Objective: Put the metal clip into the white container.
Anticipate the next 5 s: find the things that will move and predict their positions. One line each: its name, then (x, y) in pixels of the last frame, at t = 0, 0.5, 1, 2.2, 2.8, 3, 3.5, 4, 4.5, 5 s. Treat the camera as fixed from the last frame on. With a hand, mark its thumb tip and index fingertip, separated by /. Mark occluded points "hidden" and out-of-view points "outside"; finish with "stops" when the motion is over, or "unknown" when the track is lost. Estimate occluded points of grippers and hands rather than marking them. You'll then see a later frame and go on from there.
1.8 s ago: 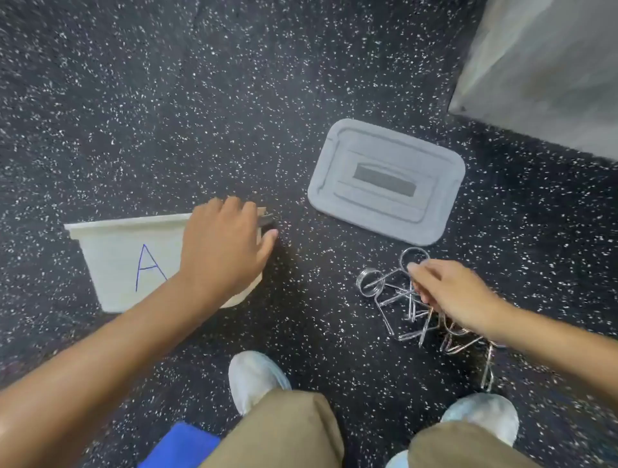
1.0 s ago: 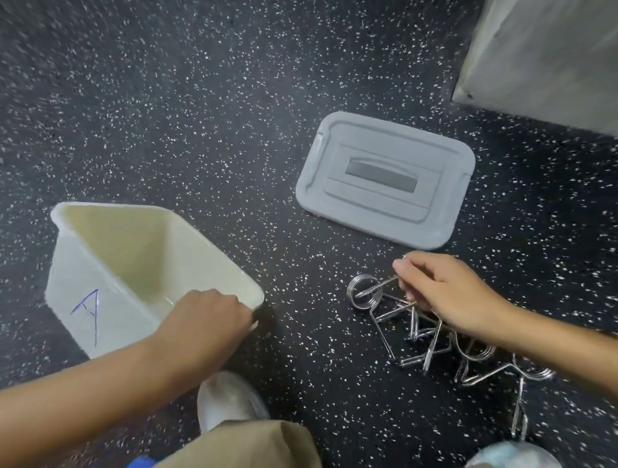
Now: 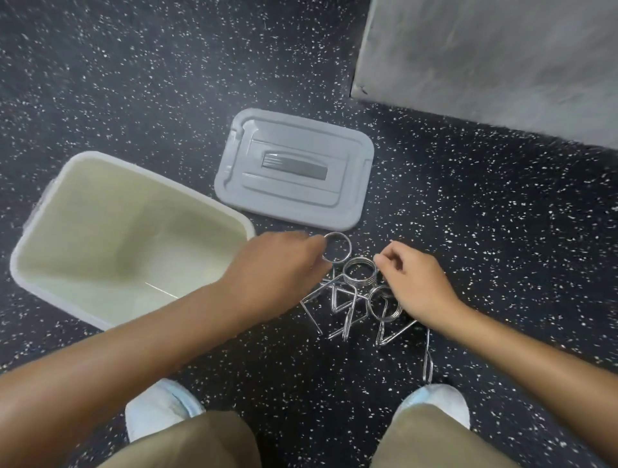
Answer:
metal spring clip: (335, 262) (333, 253) (321, 252) (173, 258) (156, 238) (159, 248) (156, 246) stops
metal spring clip: (357, 287) (353, 282) (383, 269) (363, 270) (322, 301) (303, 302) (298, 303) (217, 296) (154, 241) (200, 273)
left hand: (327, 256)/(305, 261) (320, 260)/(332, 250) (320, 251)/(315, 253) (183, 256)/(172, 262) (135, 246)/(139, 245) (145, 243)/(154, 245) (160, 248)/(148, 261) (182, 263)/(172, 295) (171, 222)/(151, 260) (221, 256)/(204, 261)
right hand: (378, 254)/(379, 268) (344, 278)/(352, 274) (381, 261)/(382, 267) (324, 267)/(335, 282) (292, 287)/(295, 292) (276, 301)/(258, 295) (280, 317)/(300, 308) (214, 295)/(242, 283) (275, 283)/(262, 245) (316, 305)/(306, 275)

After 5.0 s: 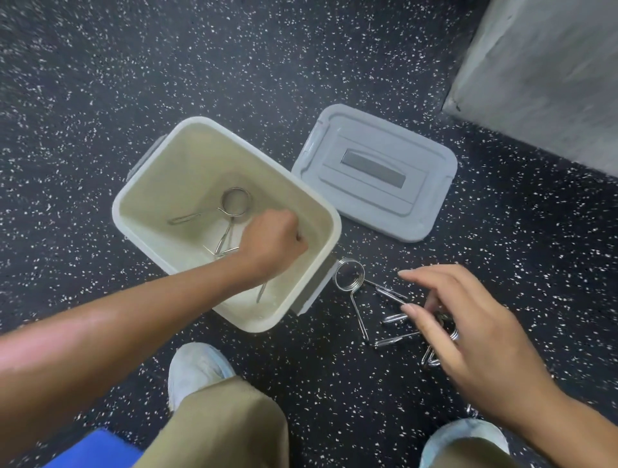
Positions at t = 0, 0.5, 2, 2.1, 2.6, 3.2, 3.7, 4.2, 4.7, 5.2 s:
metal spring clip: (268, 253) (280, 254) (280, 248) stops
metal spring clip: (358, 287) (358, 287) (351, 281) (352, 281) (381, 306) (315, 287) (232, 199) (224, 202) stops
metal spring clip: (435, 333) (435, 333) (436, 330) (441, 324) (507, 295) (445, 282) (409, 305) (399, 298) (340, 228) (261, 241)
left hand: (290, 240)/(278, 242) (294, 242)/(282, 247) (338, 286)/(342, 287) (341, 284)/(346, 282) (393, 306)/(373, 308) (320, 300)/(299, 299) (212, 197)/(216, 198) (198, 194)/(202, 202) (195, 195)/(195, 205) (150, 204)/(166, 214)
right hand: (408, 309)/(399, 277) (421, 309)/(409, 288) (436, 322)/(452, 342) (445, 320)/(457, 340) (524, 302)/(504, 296) (460, 254)/(424, 272) (426, 273)/(395, 291) (410, 263)/(392, 289) (355, 202)/(298, 156) (277, 236)/(269, 254)

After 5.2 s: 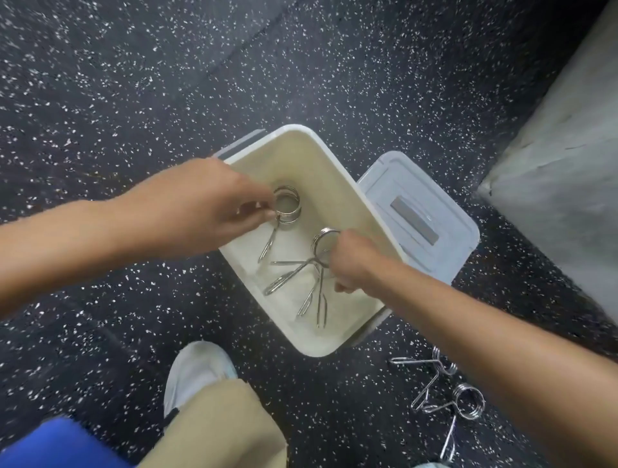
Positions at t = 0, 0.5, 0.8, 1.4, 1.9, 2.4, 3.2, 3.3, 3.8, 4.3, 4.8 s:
metal spring clip: (321, 262) (322, 268) (323, 268) (331, 271) (338, 273) stops
metal spring clip: (436, 367) (436, 367) (436, 367) (436, 367) (436, 367) (442, 367) (429, 368) (422, 365) (451, 356) (417, 310) (296, 200)
metal spring clip: (459, 409) (459, 409) (459, 409) (459, 409) (459, 409) (462, 411) (458, 404) (459, 402) (482, 388) (477, 359) (438, 345)
left hand: (277, 212)/(272, 221) (303, 231)/(295, 240) (314, 235)/(298, 244) (430, 292)/(398, 295) (471, 375)/(447, 360) (441, 359)/(441, 354) (450, 366)/(428, 365) (450, 368)/(432, 373) (478, 369)/(460, 376) (455, 330)/(394, 326) (285, 194)/(278, 198)
right hand: (341, 264)/(337, 281) (329, 279)/(328, 279) (330, 273)/(324, 273) (469, 313)/(465, 327) (510, 390)/(504, 400) (468, 411)/(469, 403) (462, 406)/(468, 409) (463, 404)/(469, 408) (481, 391)/(492, 393) (473, 357)/(478, 354) (424, 343)/(440, 342)

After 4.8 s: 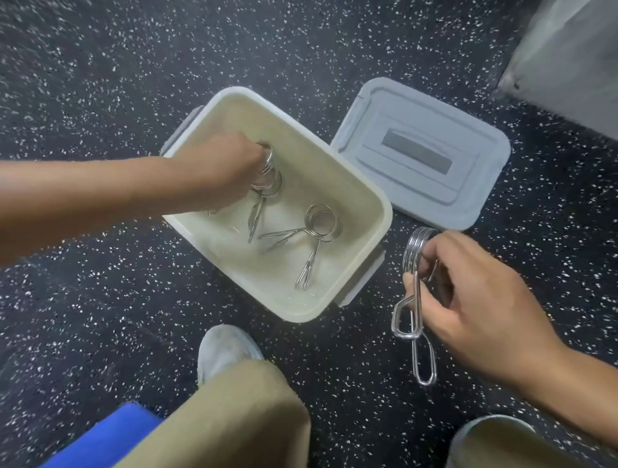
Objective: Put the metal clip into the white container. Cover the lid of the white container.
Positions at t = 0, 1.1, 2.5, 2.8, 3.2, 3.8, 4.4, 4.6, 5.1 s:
gray plastic lid with handle: (420, 154) (420, 154) (420, 154) (420, 154) (420, 154) (420, 162) (460, 103) (399, 118) (263, 190)
metal spring clip: (256, 168) (255, 176) (238, 171) (238, 171) (238, 171) (238, 171) (238, 171) (238, 171) hidden
metal spring clip: (420, 285) (351, 225) (279, 221) (271, 206) (271, 206) (271, 206) (271, 206) (271, 206) hidden
left hand: (244, 166)/(231, 171) (248, 176)/(258, 175) (219, 180)/(222, 201) (232, 189)/(231, 210) (240, 200)/(239, 218) (234, 191)/(237, 207) (227, 166)/(227, 184) (210, 153)/(212, 171) (126, 126)/(128, 145)
right hand: (405, 286)/(422, 281) (333, 228)/(361, 228) (293, 216)/(306, 222) (363, 144)/(374, 153) (407, 148)/(416, 132) (415, 151)/(429, 139) (443, 72)/(475, 59) (384, 87)/(419, 74) (246, 162)/(263, 141)

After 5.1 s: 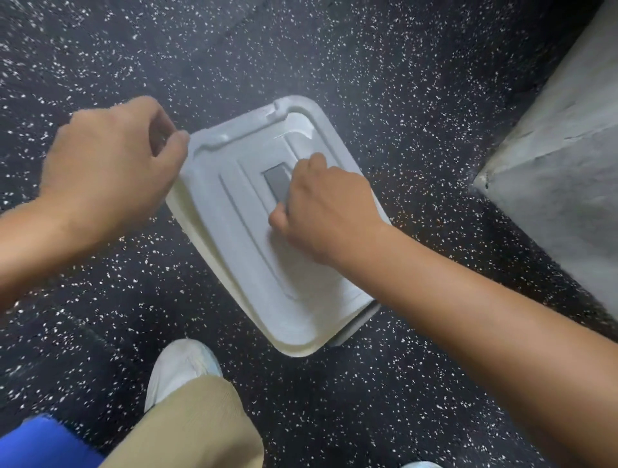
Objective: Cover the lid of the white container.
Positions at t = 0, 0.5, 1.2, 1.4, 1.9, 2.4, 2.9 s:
white plastic container: (275, 241) (275, 241) (275, 241) (281, 236) (285, 234) (291, 230) (300, 229)
gray plastic lid with handle: (290, 220) (274, 231) (279, 232) (281, 233) (292, 228) (305, 221) (316, 222)
left hand: (187, 127)/(173, 140) (225, 139)/(192, 125) (231, 143)/(219, 141) (226, 141)/(213, 144) (234, 144)/(209, 145) (245, 148)/(226, 142) (260, 172)/(219, 163)
right hand: (285, 193)/(302, 176) (286, 215)/(306, 205) (349, 291)/(348, 284) (347, 292)/(349, 296) (345, 288)/(365, 274) (345, 288)/(371, 270) (362, 294)/(358, 316)

